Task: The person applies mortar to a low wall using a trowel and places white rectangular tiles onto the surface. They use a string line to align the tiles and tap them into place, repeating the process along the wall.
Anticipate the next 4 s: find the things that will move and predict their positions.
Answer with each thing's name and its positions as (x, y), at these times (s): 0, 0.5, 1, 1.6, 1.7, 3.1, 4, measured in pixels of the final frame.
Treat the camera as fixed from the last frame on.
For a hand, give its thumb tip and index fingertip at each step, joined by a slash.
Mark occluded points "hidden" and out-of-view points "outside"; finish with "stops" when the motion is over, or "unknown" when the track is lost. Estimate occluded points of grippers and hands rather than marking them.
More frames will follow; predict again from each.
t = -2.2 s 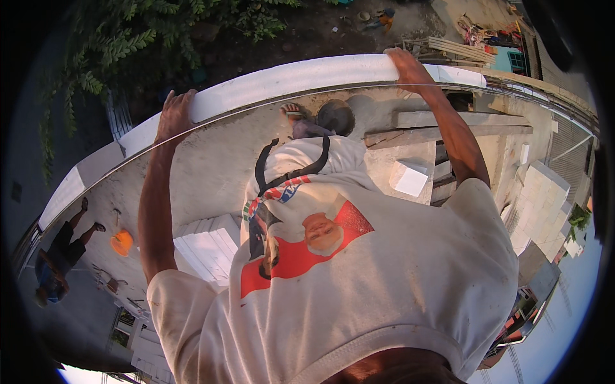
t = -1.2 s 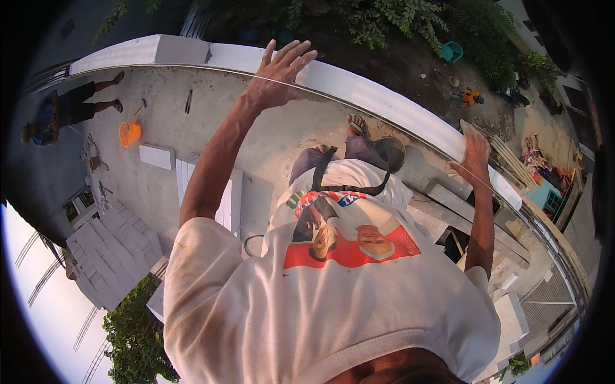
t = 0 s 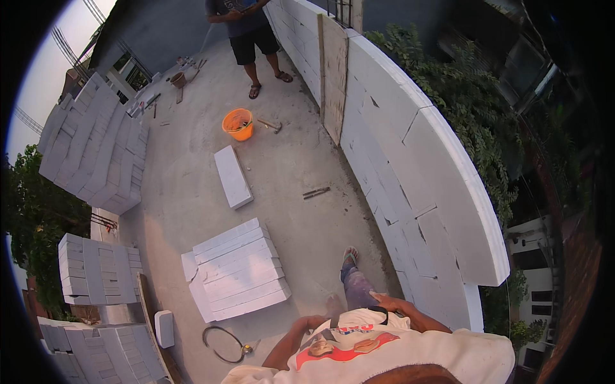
claw hammer with wooden handle: (271, 126) (271, 126) (271, 126) (283, 127) (282, 128) (330, 181) (379, 252)
left hand: (332, 323)/(335, 319) (305, 228)/(297, 214) (310, 188)/(312, 184) (300, 158)/(297, 158) (300, 158)/(297, 157) (324, 208)/(328, 202) (332, 185)/(330, 152)
right hand: (370, 308)/(373, 292) (333, 235)/(344, 224) (322, 190)/(327, 191) (288, 136)/(286, 135) (288, 137)/(287, 136) (340, 191)/(336, 192) (387, 254)/(383, 255)

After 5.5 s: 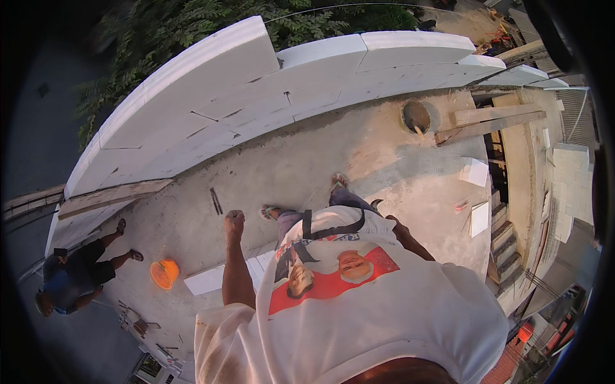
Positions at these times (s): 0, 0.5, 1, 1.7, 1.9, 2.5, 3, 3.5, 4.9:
claw hammer with wooden handle: (378, 207) (414, 171) (440, 113) (407, 15) (391, 27) (380, 37) (436, 18) (490, 69) (472, 72)
left hand: (240, 214)/(242, 214) (347, 70)/(342, 61) (365, 45)/(358, 43) (357, 68)/(360, 43) (354, 62)/(361, 43) (356, 59)/(363, 41) (390, 61)/(376, 37) (421, 61)/(417, 39) (416, 62)/(416, 40)
right hand: (386, 230)/(391, 227) (414, 181)/(414, 181) (443, 128)/(446, 117) (416, 22)/(408, 11) (400, 29)/(388, 23) (390, 37)/(379, 36) (445, 31)/(444, 26) (487, 72)/(487, 72) (470, 77)/(469, 77)

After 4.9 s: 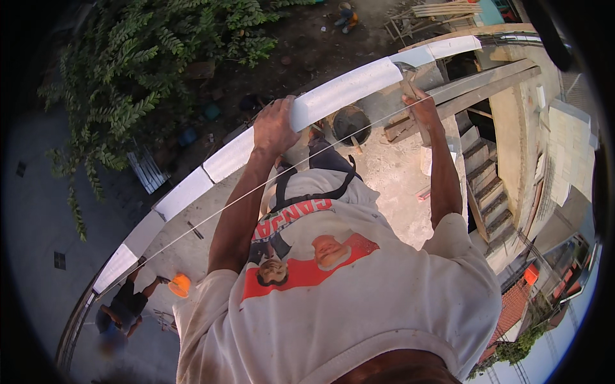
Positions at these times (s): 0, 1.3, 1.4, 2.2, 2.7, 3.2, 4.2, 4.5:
claw hammer with wooden handle: (410, 88) (377, 114) (370, 113) (371, 105) (382, 98) (387, 143) hidden hidden
left hand: (296, 130)/(292, 96) (304, 130)/(297, 96) (303, 128)/(295, 95) (302, 127)/(295, 96) (303, 124)/(295, 96) (300, 136)/(273, 104) (315, 233)/(310, 226) (313, 222)/(310, 230)
right hand: (405, 99)/(404, 95) (373, 140)/(383, 127) (365, 141)/(375, 126) (372, 131)/(382, 119) (384, 126)/(395, 114) (386, 172)/(387, 164) (341, 159)/(342, 152) (387, 190)/(389, 185)

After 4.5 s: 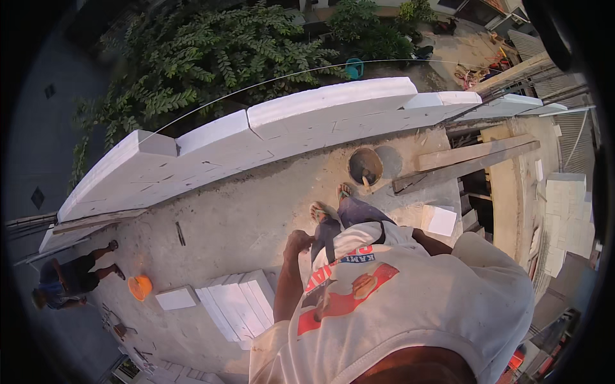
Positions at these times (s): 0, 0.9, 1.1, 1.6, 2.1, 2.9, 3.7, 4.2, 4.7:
claw hammer with wooden handle: hidden (399, 222) (401, 205) (404, 181) stops
pointed mortar trowel with wooden handle: (364, 175) (364, 175) (364, 175) (364, 175) (366, 175) (374, 184) (422, 114) (427, 106) (402, 141)
left hand: (313, 237)/(307, 246) (357, 262)/(332, 252) (361, 254)/(337, 243) (363, 256)/(349, 252) (364, 255)/(350, 253) (364, 251)/(351, 249) (368, 242)/(353, 241) stops
right hand: (390, 225)/(392, 223) (404, 227)/(404, 226) (405, 215)/(406, 208) (369, 199)/(377, 195) (367, 183)/(371, 188) (378, 207)/(379, 197) (437, 137)/(435, 125) (437, 129)/(436, 122) (405, 167)/(409, 158)

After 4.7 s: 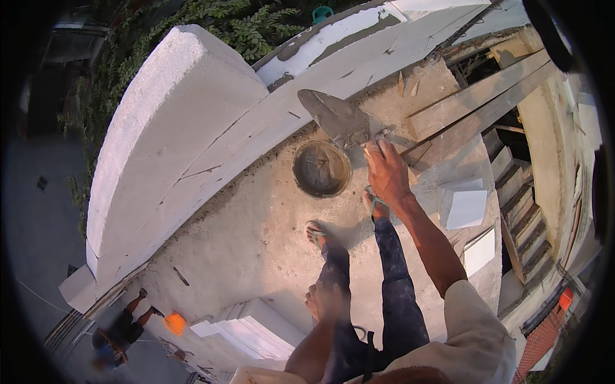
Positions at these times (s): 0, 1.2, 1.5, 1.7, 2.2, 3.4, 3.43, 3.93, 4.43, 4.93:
pointed mortar trowel with wooden handle: (339, 117) (391, 72) (334, 106) (329, 162) (333, 176) outside outside (362, 149) (326, 178) (394, 100)
right hand: (367, 161)/(370, 142) (369, 128)/(373, 118) (359, 141)/(363, 131) (348, 194)/(353, 185) (336, 194)/(342, 191) (494, 31)/(494, 27) (485, 31)/(484, 26) (376, 181)/(381, 176) (334, 195)/(339, 189) (398, 142)/(392, 142)

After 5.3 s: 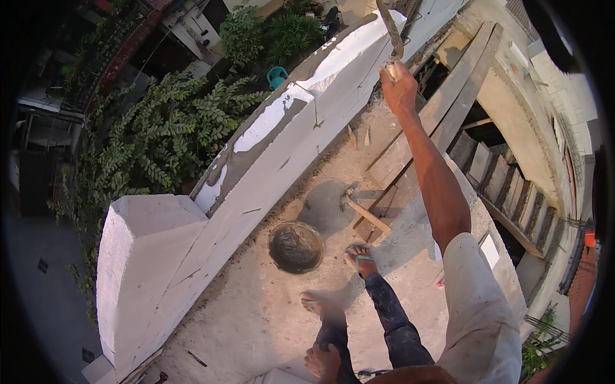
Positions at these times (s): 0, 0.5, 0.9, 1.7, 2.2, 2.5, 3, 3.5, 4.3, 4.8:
pointed mortar trowel with wooden handle: (392, 31) (349, 59) (331, 103) (305, 247) (297, 257) (250, 220) (194, 219) (177, 227) (306, 249) (288, 251)
right hand: (379, 72)/(387, 71) (363, 107)/(370, 95) (349, 150)/(355, 136) (311, 262)/(318, 258) (322, 283)/(324, 271) (281, 279)/(288, 267) (232, 282)/(236, 265) (217, 298)/(217, 271) (311, 267)/(313, 262) (316, 289)/(318, 270)

